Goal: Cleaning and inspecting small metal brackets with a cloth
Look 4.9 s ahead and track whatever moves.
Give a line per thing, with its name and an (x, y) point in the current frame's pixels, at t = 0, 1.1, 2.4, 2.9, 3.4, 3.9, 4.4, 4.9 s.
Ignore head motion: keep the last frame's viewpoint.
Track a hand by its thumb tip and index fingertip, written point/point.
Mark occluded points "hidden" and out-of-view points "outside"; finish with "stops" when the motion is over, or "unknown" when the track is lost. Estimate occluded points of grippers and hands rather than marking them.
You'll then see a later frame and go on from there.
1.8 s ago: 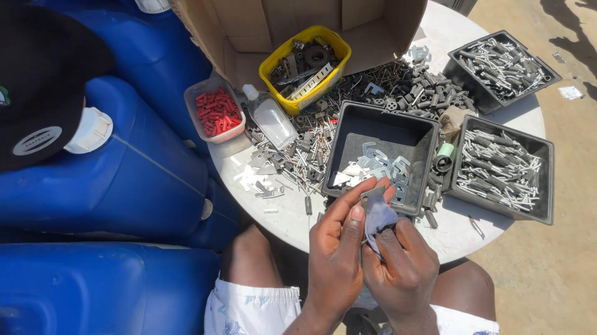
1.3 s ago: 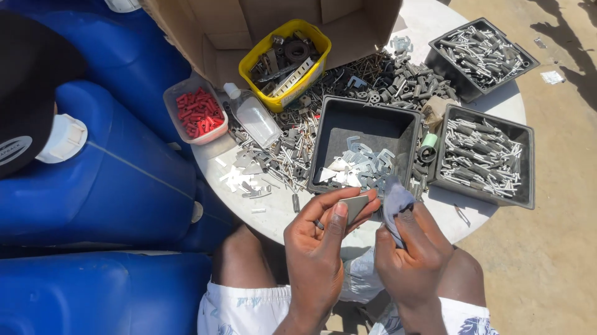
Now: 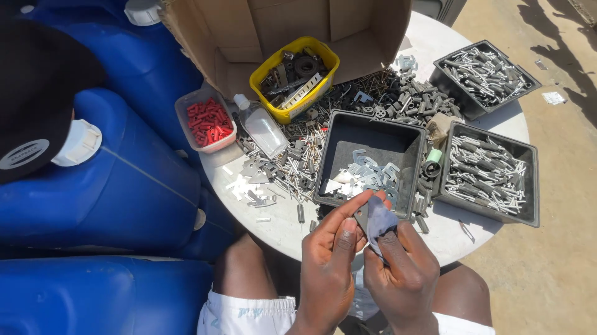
blue-grey cloth: (380, 223) (357, 241) (424, 263) (414, 267) (409, 265) (408, 263) (404, 266) (384, 235)
flat triangular metal bracket: (364, 215) (354, 208) (346, 179) hidden hidden hidden hidden hidden
flat triangular metal bracket: hidden hidden hidden (249, 168) (249, 168) (251, 170) (254, 172) (340, 184)
left hand: (354, 219)/(372, 194) (343, 212)/(357, 192) (314, 201)/(333, 177) (228, 180)/(232, 177) (228, 185)/(228, 183) (266, 178)/(252, 174) (259, 173)/(254, 170) (331, 184)/(348, 171)
right hand: (378, 236)/(373, 241) (367, 253)/(364, 268) (436, 238)/(426, 248) (426, 234)/(427, 253) (423, 235)/(428, 205) (424, 233)/(427, 208) (412, 234)/(414, 247) (375, 248)/(374, 237)

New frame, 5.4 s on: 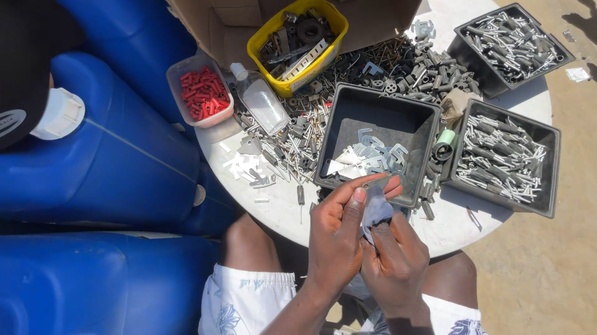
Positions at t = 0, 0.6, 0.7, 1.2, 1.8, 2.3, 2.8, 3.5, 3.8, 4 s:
blue-grey cloth: (376, 212) (381, 209) (370, 220) (365, 215) (374, 234) (386, 217) (373, 214) (361, 220) (352, 222) (366, 215)
flat triangular metal bracket: (379, 184) (382, 186) (376, 193) (366, 185) (345, 187) (369, 199) (366, 192) (361, 197) (352, 191) (360, 191)
left hand: (366, 189)/(388, 178) (367, 200)/(390, 178) (356, 199)/(386, 181) (346, 188)/(373, 181) (330, 179)/(358, 183) (365, 188)/(379, 182) (352, 196)/(375, 173) (342, 199)/(370, 176) (334, 193)/(365, 172) (342, 193)/(369, 170)
right hand: (377, 227)/(376, 245) (380, 224)/(378, 238) (373, 232)/(376, 252) (371, 228)/(365, 234) (377, 248)/(376, 262) (368, 229)/(371, 218) (369, 231)/(370, 243) (368, 237)/(360, 246) (365, 234)/(355, 238) (369, 230)/(364, 244)

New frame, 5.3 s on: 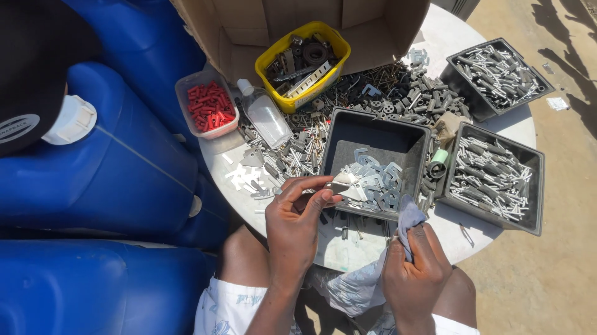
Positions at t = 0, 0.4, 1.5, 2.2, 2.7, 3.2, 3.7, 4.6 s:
blue-grey cloth: (392, 251) (387, 256) (379, 257) (391, 216) (372, 222) (364, 229) (355, 228) (391, 236)
flat triangular metal bracket: (253, 158) (253, 158) (244, 150) (381, 199) (370, 198) (370, 203) (352, 195) (375, 208)
left hand: (327, 189)/(331, 179) (345, 185)/(345, 174) (246, 147)/(245, 149) (378, 208)/(398, 193) (358, 207)/(382, 185) (353, 204)/(384, 191) (342, 196)/(362, 186) (365, 204)/(381, 192)
right hand: (403, 234)/(399, 245) (399, 238)/(399, 233) (397, 234)/(392, 252) (390, 231)/(381, 238) (372, 243)/(372, 258) (367, 243)/(365, 260) (361, 243)/(354, 250) (382, 250)/(378, 234)

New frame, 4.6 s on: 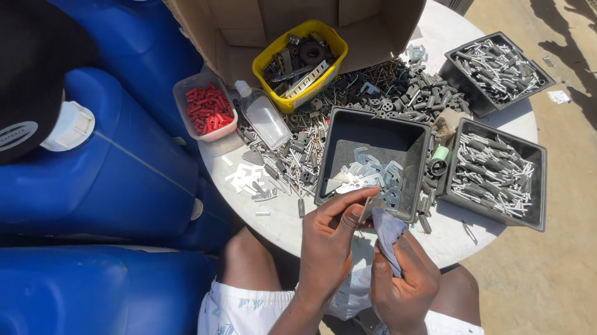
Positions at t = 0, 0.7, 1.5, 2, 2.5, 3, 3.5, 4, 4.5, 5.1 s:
blue-grey cloth: (389, 234) (388, 233) (380, 219) (366, 221) (362, 228) (358, 227) (360, 247) (362, 251) (378, 264) (387, 245)
flat triangular metal bracket: (372, 207) (374, 212) (372, 205) (369, 197) (357, 200) (353, 200) (351, 210) (351, 215) (343, 212) (371, 225)
left hand: (362, 203)/(378, 190) (371, 217)/(380, 205) (363, 218)/(379, 191) (351, 216)/(368, 185) (350, 213)/(357, 184) (349, 208)/(356, 184) (346, 208)/(346, 192) (344, 218)/(343, 204) (337, 204)/(336, 201) (369, 230)/(367, 221)
right hand: (381, 248)/(377, 232) (383, 242)/(379, 225) (380, 233)/(377, 250) (367, 242)/(367, 257) (366, 247)/(358, 253) (361, 243)/(358, 253) (362, 259)/(356, 266) (355, 277)/(353, 241) (372, 283)/(365, 275) (382, 268)/(375, 240)

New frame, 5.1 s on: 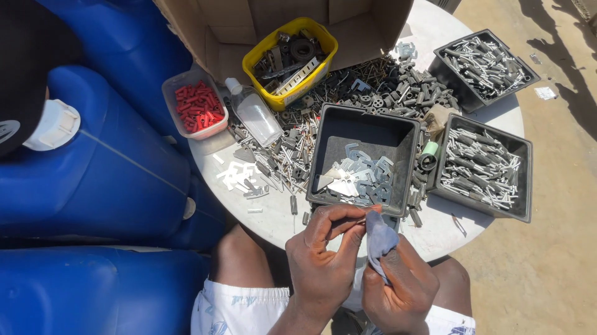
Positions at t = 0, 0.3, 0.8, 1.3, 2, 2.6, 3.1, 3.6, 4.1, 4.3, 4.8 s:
blue-grey cloth: (380, 238) (377, 233) (396, 252) (387, 256) (384, 258) (368, 213) (372, 207) (357, 212) (350, 226) (357, 216) (371, 243)
flat triangular metal bracket: (364, 219) (360, 218) (327, 184) hidden hidden hidden hidden hidden hidden hidden hidden
flat triangular metal bracket: (244, 155) (244, 155) (244, 155) (239, 156) (233, 157) (360, 188) (362, 193) (358, 193) (345, 196) (347, 192) (324, 197)
left hand: (362, 223)/(360, 214) (361, 221)/(356, 211) (327, 187)/(324, 180) (250, 159)/(245, 150) (245, 153)/(237, 157) (353, 196)/(375, 187) (356, 206)/(372, 188) (341, 203)/(369, 185) (332, 194)/(358, 185) (336, 195)/(360, 185) (315, 190)/(333, 192)
right hand: (374, 260)/(368, 233) (376, 247)/(373, 214) (410, 239)/(407, 228) (404, 238)/(405, 218) (401, 238)/(407, 217) (371, 234)/(367, 242) (369, 224)/(369, 241) (357, 230)/(360, 254) (356, 240)/(353, 254) (363, 235)/(359, 248) (368, 262)/(360, 260)

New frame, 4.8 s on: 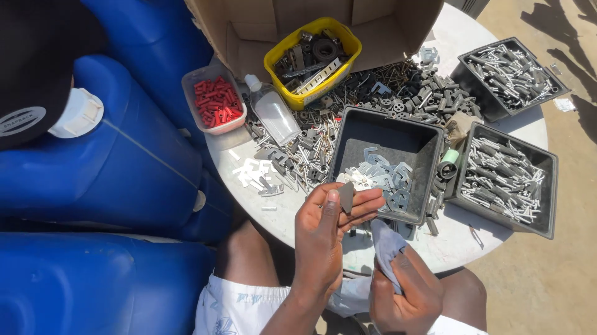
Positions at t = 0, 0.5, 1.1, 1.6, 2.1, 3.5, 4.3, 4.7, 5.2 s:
blue-grey cloth: (387, 247) (387, 233) (381, 224) (374, 230) (379, 228) (370, 210) (373, 233) (395, 250) (400, 256)
flat triangular metal bracket: (346, 197) (372, 208) (395, 203) (385, 204) (379, 200) (385, 193) (343, 192) (357, 180) hidden
left hand: (333, 189)/(351, 193) (375, 207)/(387, 190) (371, 211)/(387, 189) (367, 209)/(381, 192) (364, 205)/(379, 189) (355, 207)/(367, 185) (331, 192)/(335, 181) (352, 184)/(350, 179) (282, 171)/(283, 164)
right hand: (383, 266)/(374, 263) (379, 249)/(381, 223) (379, 240)/(375, 255) (373, 246)/(373, 262) (375, 240)/(366, 222) (375, 226)/(364, 228) (380, 250)/(377, 262) (409, 236)/(403, 225) (418, 238)/(412, 239)

